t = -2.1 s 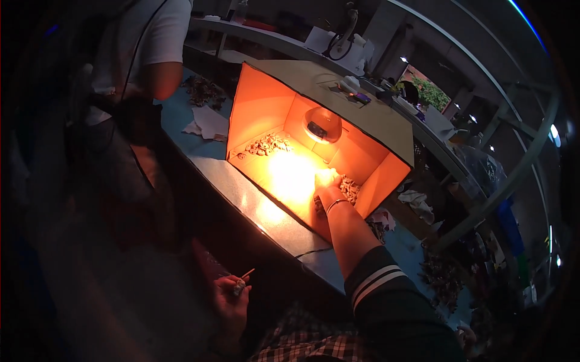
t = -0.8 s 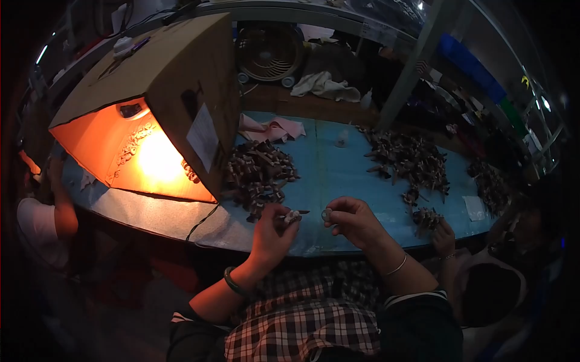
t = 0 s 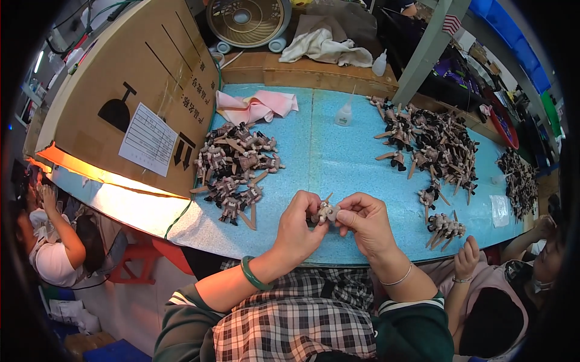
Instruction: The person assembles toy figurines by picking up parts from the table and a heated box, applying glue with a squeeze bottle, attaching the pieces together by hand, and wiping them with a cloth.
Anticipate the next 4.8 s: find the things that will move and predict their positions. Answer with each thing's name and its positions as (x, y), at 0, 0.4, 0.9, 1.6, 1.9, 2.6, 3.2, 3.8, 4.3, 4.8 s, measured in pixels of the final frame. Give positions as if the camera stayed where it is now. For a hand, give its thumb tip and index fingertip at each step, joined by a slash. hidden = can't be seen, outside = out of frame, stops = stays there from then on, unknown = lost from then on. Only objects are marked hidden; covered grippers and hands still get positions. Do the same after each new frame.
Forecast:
pink and black toy figurine body: (323, 213) (321, 213) (323, 213) (323, 223) (323, 222) (322, 213) (319, 217) (316, 225) (317, 227) (321, 227)
small pale figurine part: (334, 214) (329, 213) (330, 214) (332, 221) (332, 221) (328, 203) (323, 205) (320, 223) stops
left hand: (326, 220)/(315, 209) (323, 221)/(313, 216) (324, 223)/(322, 205) (329, 229)/(321, 218) (329, 229)/(321, 217) (315, 217)/(322, 201) (310, 221)/(320, 208) (307, 234)/(314, 227) (307, 235)/(312, 222) (313, 232)/(317, 208)
right hand: (339, 213)/(338, 206) (335, 211)/(338, 206) (332, 211)/(332, 209) (330, 217)/(335, 217) (330, 216)/(336, 216) (337, 212)/(332, 200) (335, 218)/(327, 209) (334, 239)/(327, 219) (331, 239)/(328, 215) (337, 239)/(333, 212)

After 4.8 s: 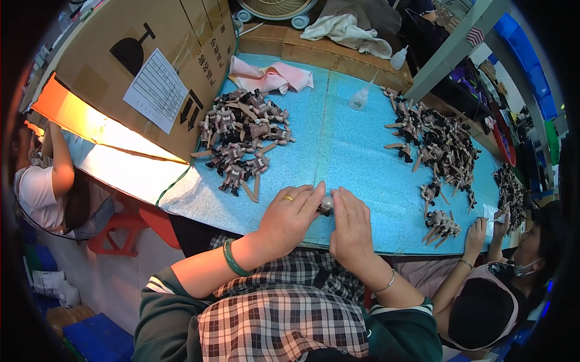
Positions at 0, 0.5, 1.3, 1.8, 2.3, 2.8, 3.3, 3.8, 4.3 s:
pink and black toy figurine body: (324, 207) (325, 208) (326, 206) (320, 213) (320, 199) (339, 174) (340, 176) (338, 177) (326, 181)
small pale figurine part: (327, 202) (328, 205) (328, 206) (328, 207) (330, 186) (350, 164) (345, 172) (342, 174) hidden
left hand: (316, 211)/(324, 186) (314, 212)/(323, 188) (318, 210)/(320, 190) (318, 209)/(332, 208) (323, 181)/(331, 202) (328, 147)/(336, 163) (333, 185)/(337, 167) (330, 188)/(337, 170) (316, 187)/(326, 174)
right hand: (339, 222)/(339, 192) (339, 221)/(343, 192) (335, 219)/(338, 193) (351, 208)/(348, 171) (332, 194)/(326, 182) (350, 168)/(347, 160) (344, 177)/(343, 168) (341, 181)/(340, 172) (329, 184)/(329, 174)

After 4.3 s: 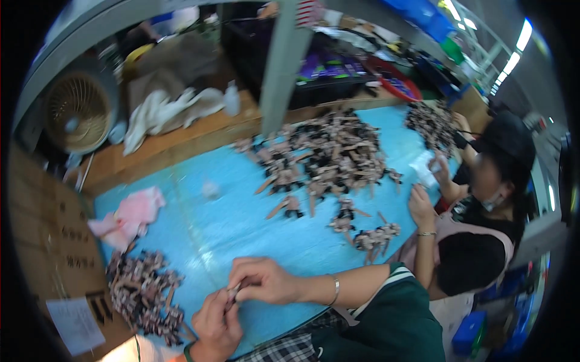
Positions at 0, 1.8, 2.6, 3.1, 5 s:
pink and black toy figurine body: (232, 295) (239, 294) (237, 292) (230, 287) outside
small pale figurine part: hidden (242, 288) (239, 286) (236, 275) hidden
left hand: (228, 304)/(226, 292) (240, 301)/(232, 288) (237, 298)/(231, 287) (236, 292)/(231, 284) outside
right hand: (237, 294)/(230, 287) (245, 296)/(237, 288) (243, 293)/(236, 287) (238, 284)/(230, 273) outside

